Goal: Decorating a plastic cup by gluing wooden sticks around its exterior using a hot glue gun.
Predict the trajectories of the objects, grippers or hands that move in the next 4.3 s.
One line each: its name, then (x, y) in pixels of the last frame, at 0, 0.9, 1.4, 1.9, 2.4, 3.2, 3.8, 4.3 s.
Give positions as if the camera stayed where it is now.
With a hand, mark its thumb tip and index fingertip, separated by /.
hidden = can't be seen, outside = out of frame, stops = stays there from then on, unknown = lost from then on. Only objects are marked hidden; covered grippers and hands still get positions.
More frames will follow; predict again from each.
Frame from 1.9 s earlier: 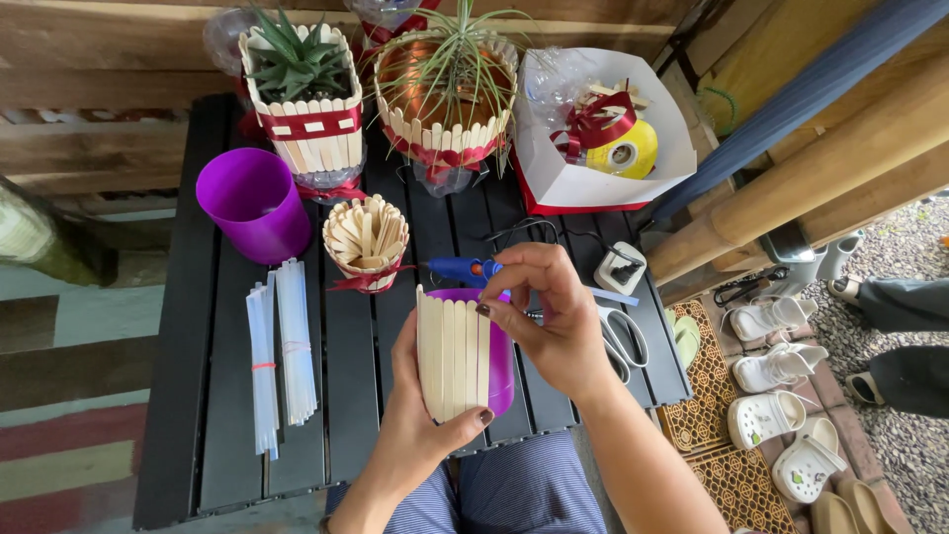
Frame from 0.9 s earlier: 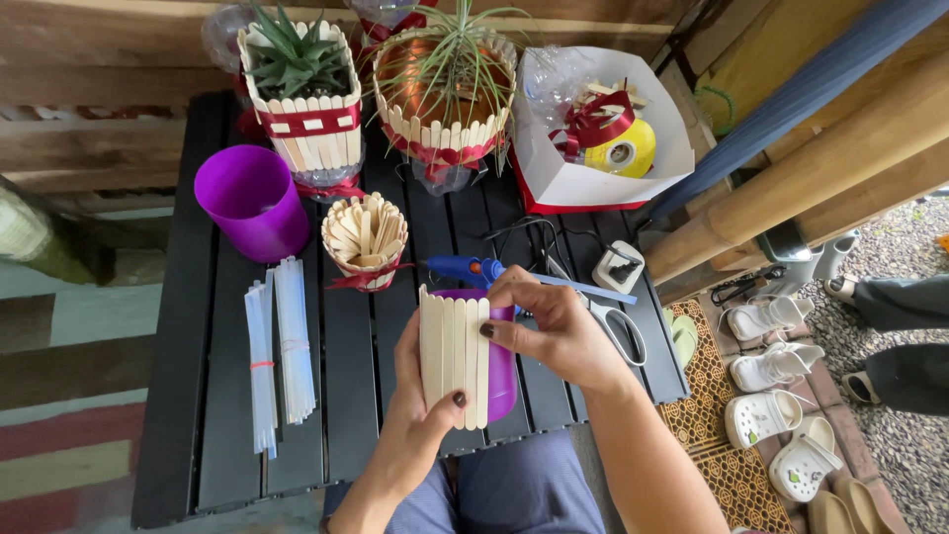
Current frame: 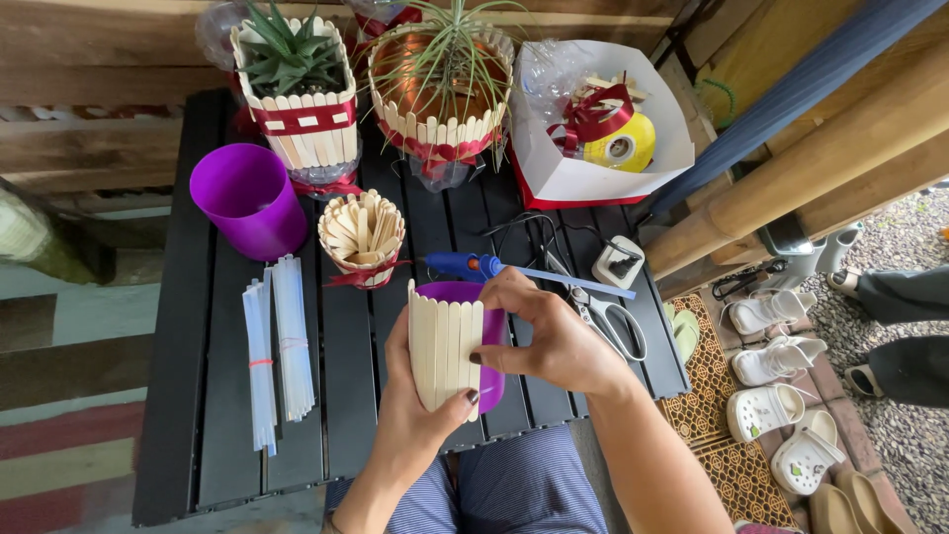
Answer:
left hand: (469, 393)/(415, 305) (463, 386)/(412, 306) (469, 392)/(437, 325) (462, 390)/(438, 324) (463, 393)/(438, 324) (444, 394)/(411, 325) (450, 386)/(417, 320) (457, 389)/(423, 318)
right hand: (474, 357)/(480, 331) (472, 360)/(477, 332) (472, 361)/(477, 344) (467, 373)/(482, 366) (460, 365)/(476, 364) (564, 323)/(582, 334) (592, 384)/(611, 379) (452, 357)/(459, 348)

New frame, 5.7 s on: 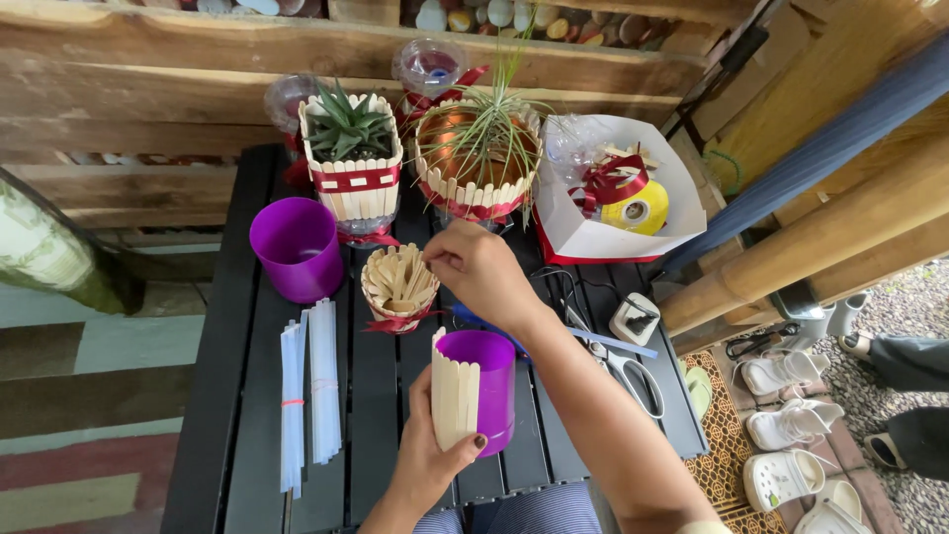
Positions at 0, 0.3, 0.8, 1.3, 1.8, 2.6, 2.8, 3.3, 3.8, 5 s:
purple cup partly covered with wooden sticks: (473, 390) (473, 390) (474, 390) (469, 388) (470, 389) (488, 396) (491, 398) (477, 390) (482, 392) (490, 428)
wooden craft stick: hidden hidden (404, 286) (442, 261) (436, 271) (416, 284) stops
left hand: (482, 435)/(442, 363) (483, 432)/(442, 363) (484, 432)/(442, 362) (464, 421)/(438, 362) (469, 423)/(440, 360) (499, 437)/(456, 364) (500, 435)/(459, 363) (469, 417)/(446, 367) (486, 418)/(435, 359) (492, 433)/(471, 422)
right hand: (440, 265)/(428, 262) (428, 264)/(416, 256) (413, 265)/(410, 265) (469, 249)/(458, 246) (474, 257)/(452, 258) (498, 413)/(495, 389) (498, 411)/(507, 402) (520, 390)/(516, 325) (503, 440)/(492, 369) (510, 475)/(488, 393)

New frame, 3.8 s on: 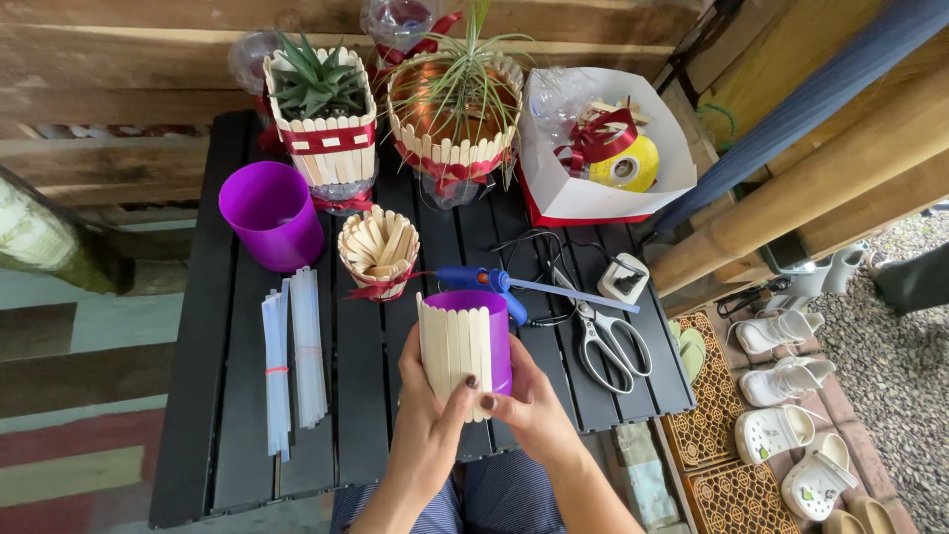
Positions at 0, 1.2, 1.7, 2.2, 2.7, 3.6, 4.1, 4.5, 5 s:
purple cup partly covered with wooden sticks: (464, 353) (472, 387) (474, 388) (476, 385) (475, 382) (488, 383) (487, 375) (487, 361) (463, 367)
left hand: (467, 377)/(418, 323) (473, 392)/(453, 381) (475, 385)/(438, 399) (482, 359)/(439, 390) (479, 368)/(460, 389) (483, 358)/(482, 369) (484, 337)/(478, 358) (493, 336)/(486, 328) (487, 428)/(420, 325)
right hand: (484, 398)/(477, 331) (491, 431)/(472, 354) (477, 433)/(470, 350) (482, 430)/(474, 346) (483, 426)/(474, 348) (505, 413)/(481, 340) (495, 420)/(483, 331) (490, 409)/(490, 327) (485, 404)/(485, 329)

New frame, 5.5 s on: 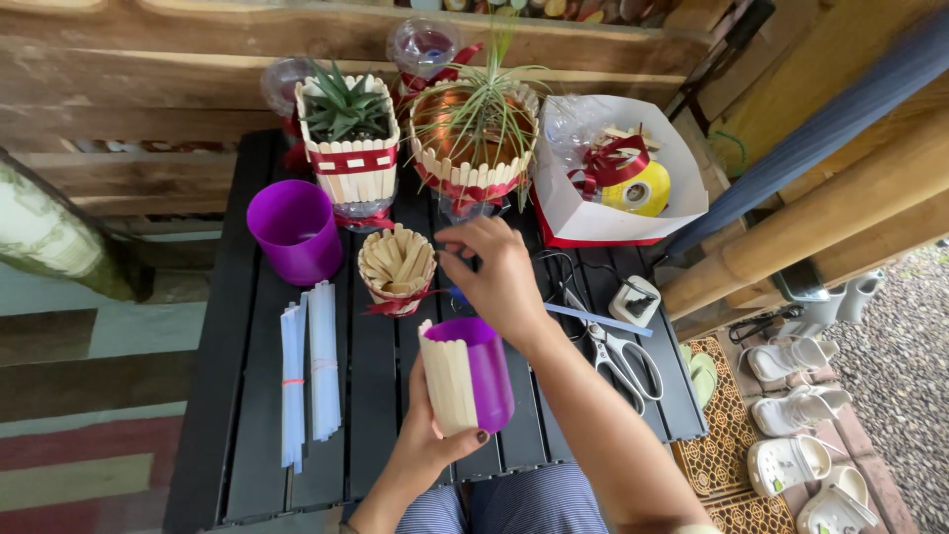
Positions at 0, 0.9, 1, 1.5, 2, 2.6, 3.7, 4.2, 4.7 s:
purple cup partly covered with wooden sticks: (466, 377) (482, 395) (482, 395) (473, 364) stops
blue hot glue gun: (463, 294) (499, 300) (526, 302) (599, 365) (567, 384) (558, 381) stops
left hand: (481, 427)/(431, 342) (487, 450)/(450, 349) (486, 450)/(452, 351) (468, 391)/(435, 327) stops
right hand: (442, 259)/(438, 242) (506, 326)/(515, 309) (527, 331)/(532, 315) (584, 399)/(575, 351) (564, 405)/(556, 379) (551, 405)/(552, 377) (541, 413)/(558, 378) stops

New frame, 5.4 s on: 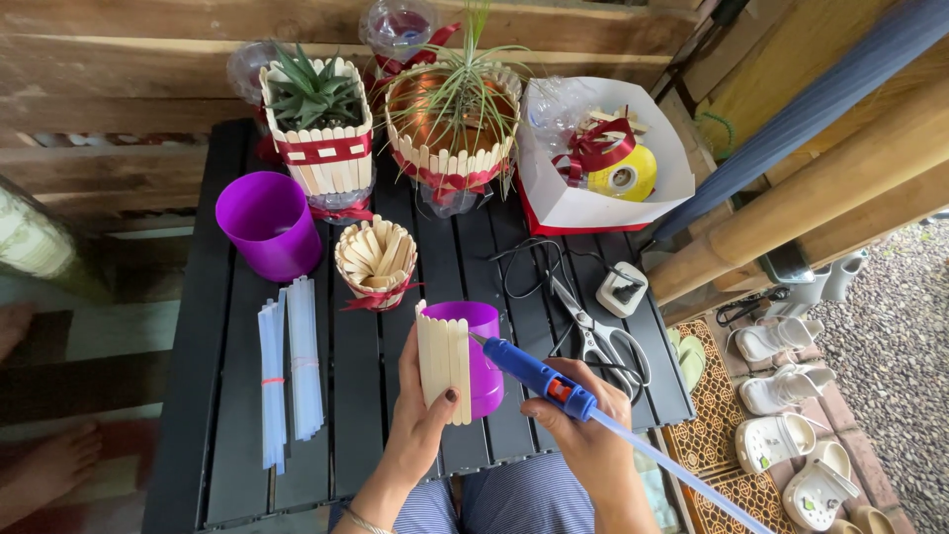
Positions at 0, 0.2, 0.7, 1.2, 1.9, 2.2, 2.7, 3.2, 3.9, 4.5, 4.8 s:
blue hot glue gun: (540, 378) (540, 376) (540, 378) (541, 378) (549, 380) (546, 380) (542, 384) (538, 398) (540, 378) (537, 405) (538, 422)
right hand: (525, 408)/(543, 374) (524, 405)/(544, 373) (522, 406)/(544, 375) (526, 408)/(546, 377) (536, 409)/(551, 376) (531, 411)/(549, 375) (527, 414)/(547, 380) (523, 426)/(540, 395) (522, 406)/(544, 374) (522, 437)/(541, 403) (524, 456)/(543, 419)

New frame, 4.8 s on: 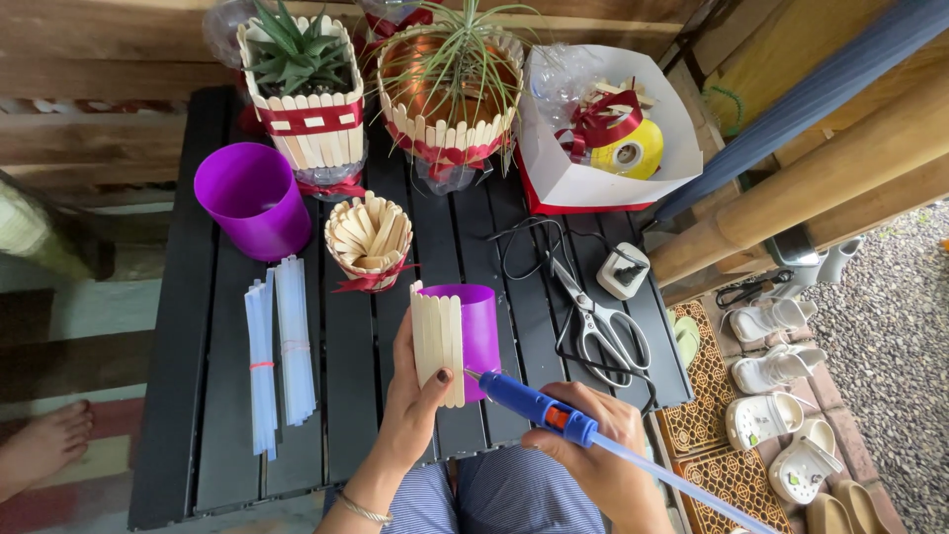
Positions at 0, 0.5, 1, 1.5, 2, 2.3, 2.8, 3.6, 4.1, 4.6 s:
blue hot glue gun: (538, 408) (538, 410) (540, 367) (544, 354) (543, 358) (541, 366) (537, 398) (538, 429) (537, 441) (540, 422)
right hand: (524, 443)/(543, 404) (524, 445)/(542, 408) (519, 398)/(546, 362) (523, 384)/(551, 351) (522, 389)/(550, 355) (519, 398)/(546, 362) (522, 431)/(541, 395) (523, 465)/(544, 422) (524, 478)/(544, 433) (522, 456)/(548, 417)

